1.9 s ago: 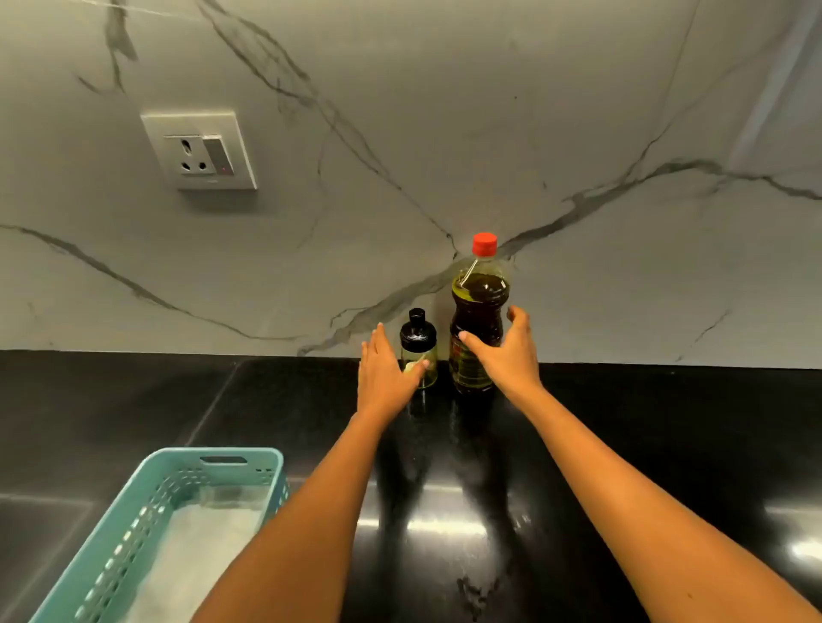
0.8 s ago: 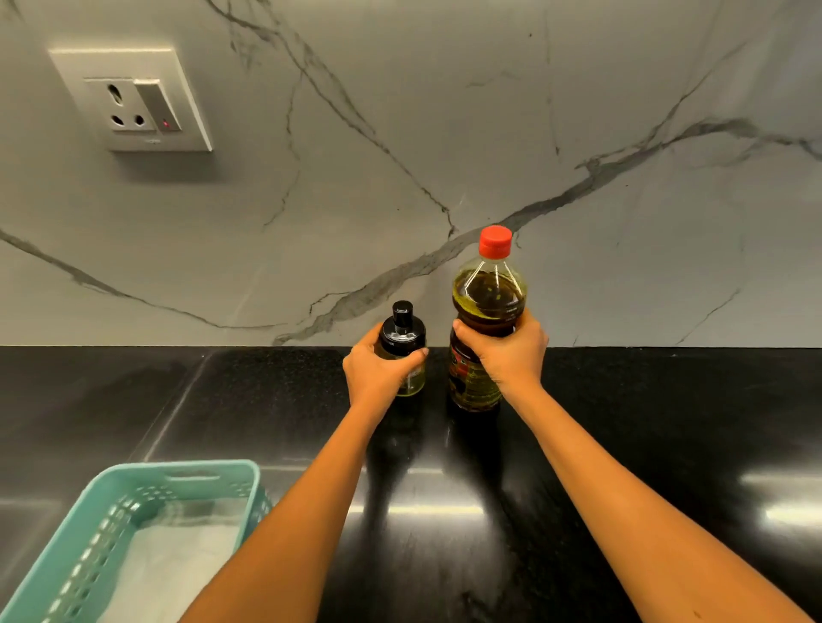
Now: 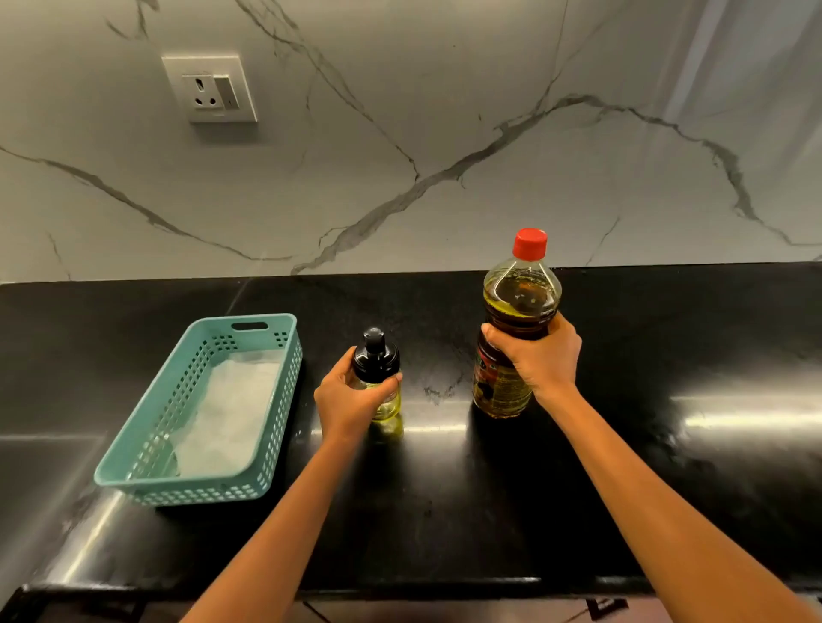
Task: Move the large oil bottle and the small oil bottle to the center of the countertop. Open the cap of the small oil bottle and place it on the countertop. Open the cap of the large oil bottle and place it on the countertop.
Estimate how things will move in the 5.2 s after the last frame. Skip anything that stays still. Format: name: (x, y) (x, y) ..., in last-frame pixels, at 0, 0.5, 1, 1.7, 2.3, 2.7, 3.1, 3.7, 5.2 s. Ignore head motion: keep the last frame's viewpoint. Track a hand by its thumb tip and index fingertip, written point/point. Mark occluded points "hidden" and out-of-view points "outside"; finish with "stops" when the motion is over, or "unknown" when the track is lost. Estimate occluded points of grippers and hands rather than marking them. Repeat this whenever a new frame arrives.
large plastic oil bottle: (515, 331) (529, 353) stops
small glass oil bottle: (379, 387) (366, 415) (362, 419) (360, 419) (361, 414) stops
black spouted bottle cap: (375, 346) (362, 373) (357, 376) (361, 373) (430, 399) (429, 408) stops
red bottle cap: (530, 239) (552, 262) stops
left hand: (401, 381)/(379, 357) (390, 409)/(367, 379) (387, 413)/(357, 377) (387, 413)/(362, 381) (390, 414)/(359, 379) (390, 414)/(359, 379) (391, 417)/(344, 370) (543, 317)/(514, 269) (567, 310)/(536, 271)
right hand: (487, 328)/(517, 302) (501, 347)/(534, 322) (472, 347)/(563, 300) (362, 376)/(346, 359) (436, 409)/(441, 392) (435, 425)/(433, 405) (429, 415)/(434, 387) (536, 262)/(560, 238) (545, 265)/(541, 237)

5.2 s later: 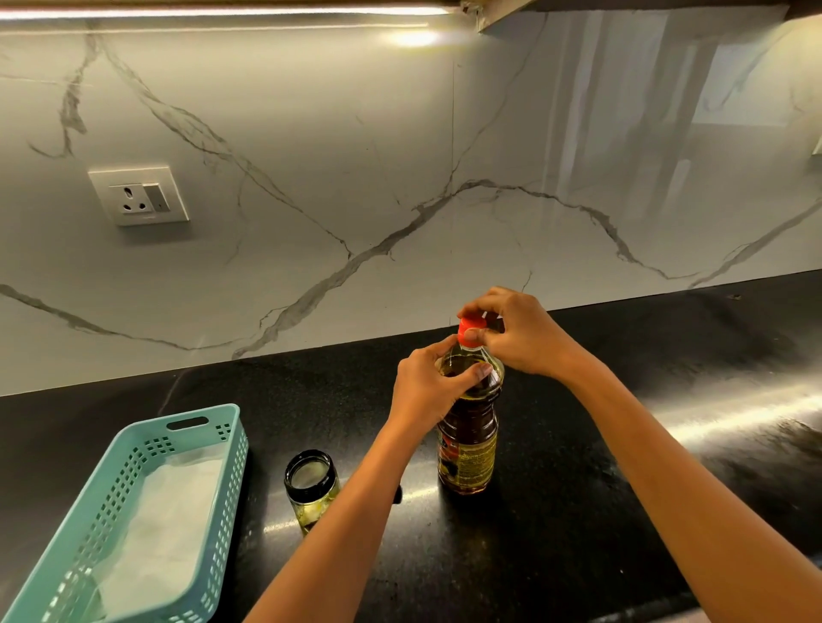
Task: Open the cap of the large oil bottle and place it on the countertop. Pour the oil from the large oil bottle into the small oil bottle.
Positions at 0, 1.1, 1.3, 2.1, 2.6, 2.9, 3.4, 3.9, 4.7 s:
large plastic oil bottle: (469, 414) (470, 413) (470, 413) (467, 409) (410, 395) (405, 401) (426, 403) (424, 380) (428, 358)
red bottle cap: (471, 326) (517, 501) stops
left hand: (489, 366)/(460, 333) (487, 365)/(457, 335) (482, 375)/(446, 330) (344, 481)/(300, 439) (348, 492)/(314, 453) (334, 502)/(310, 452) (310, 482)/(300, 448) (300, 476)/(302, 449) (298, 474)/(301, 448)
right hand: (464, 330)/(457, 305) (506, 508)/(523, 488) (477, 452)/(506, 396) (437, 409)/(471, 369) (377, 430)/(389, 373) (369, 433)/(378, 377) (408, 439)/(395, 389) (407, 408)/(387, 373) (411, 380)/(390, 353)

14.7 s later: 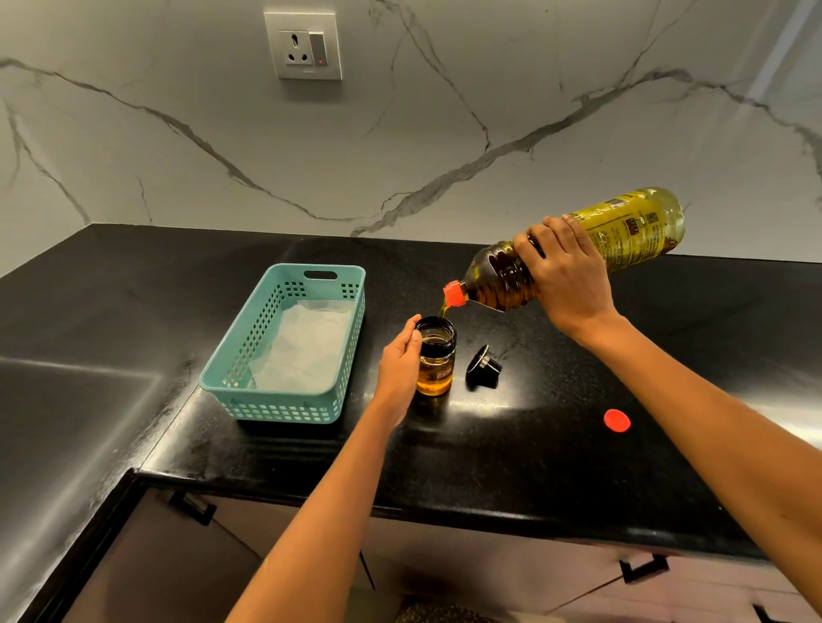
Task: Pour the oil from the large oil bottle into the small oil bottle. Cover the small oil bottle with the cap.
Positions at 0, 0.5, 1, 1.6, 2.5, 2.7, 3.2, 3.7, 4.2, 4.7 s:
large plastic oil bottle: (568, 248) (566, 253) (562, 257) (557, 270) (558, 295) (572, 303) (600, 319) (605, 311) stops
black spouted bottle cap: (484, 364) (484, 364) (484, 364) (484, 364) (484, 364) (484, 364) (484, 364) (484, 364) (486, 365) (485, 346)
right hand: (546, 267)/(528, 233) (545, 270)/(527, 237) (543, 275)/(525, 241) (538, 292)/(525, 251) (525, 292)/(565, 254) (534, 297)/(576, 265) (562, 311)/(616, 282) (566, 313)/(653, 275) (480, 375)/(494, 349) (484, 354)/(489, 338)

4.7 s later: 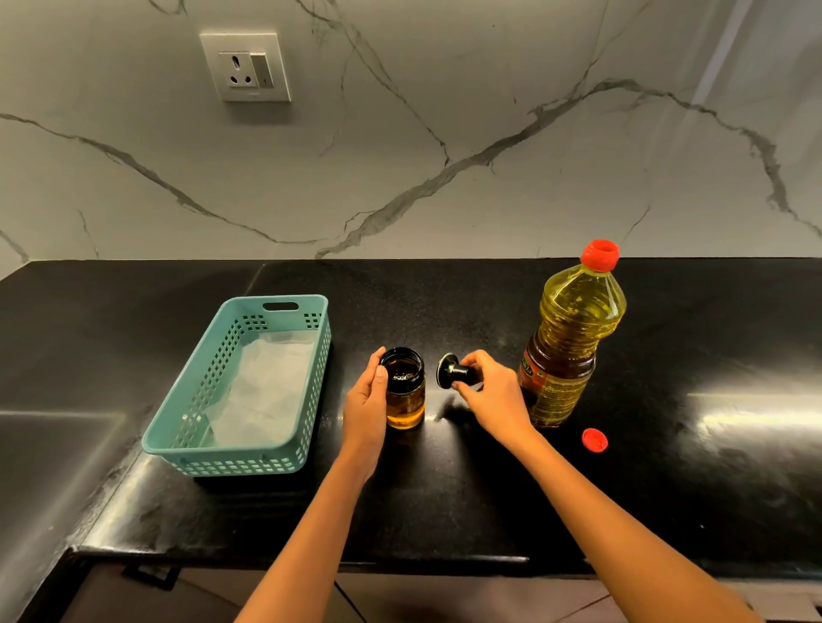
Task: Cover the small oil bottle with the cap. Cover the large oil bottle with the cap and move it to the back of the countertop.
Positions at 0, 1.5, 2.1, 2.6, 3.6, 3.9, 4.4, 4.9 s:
black spouted bottle cap: (456, 372) (400, 356) stops
red bottle cap: (595, 439) (595, 439) (595, 439) (595, 439) (597, 439) (617, 404) (634, 225) (609, 247)
left hand: (384, 368)/(383, 347) (415, 385)/(392, 348) (417, 382)/(399, 349) (420, 374)/(376, 324) (613, 284)/(588, 259) (610, 288)/(580, 263) (615, 292)/(589, 257) (614, 294)/(585, 260)
right hand: (456, 382)/(459, 364) (406, 351)/(382, 337) (393, 345)/(403, 351) (397, 337)/(414, 294) (580, 447)/(588, 423) (604, 404)/(609, 378) (616, 240)/(633, 230) (614, 256)/(591, 224)

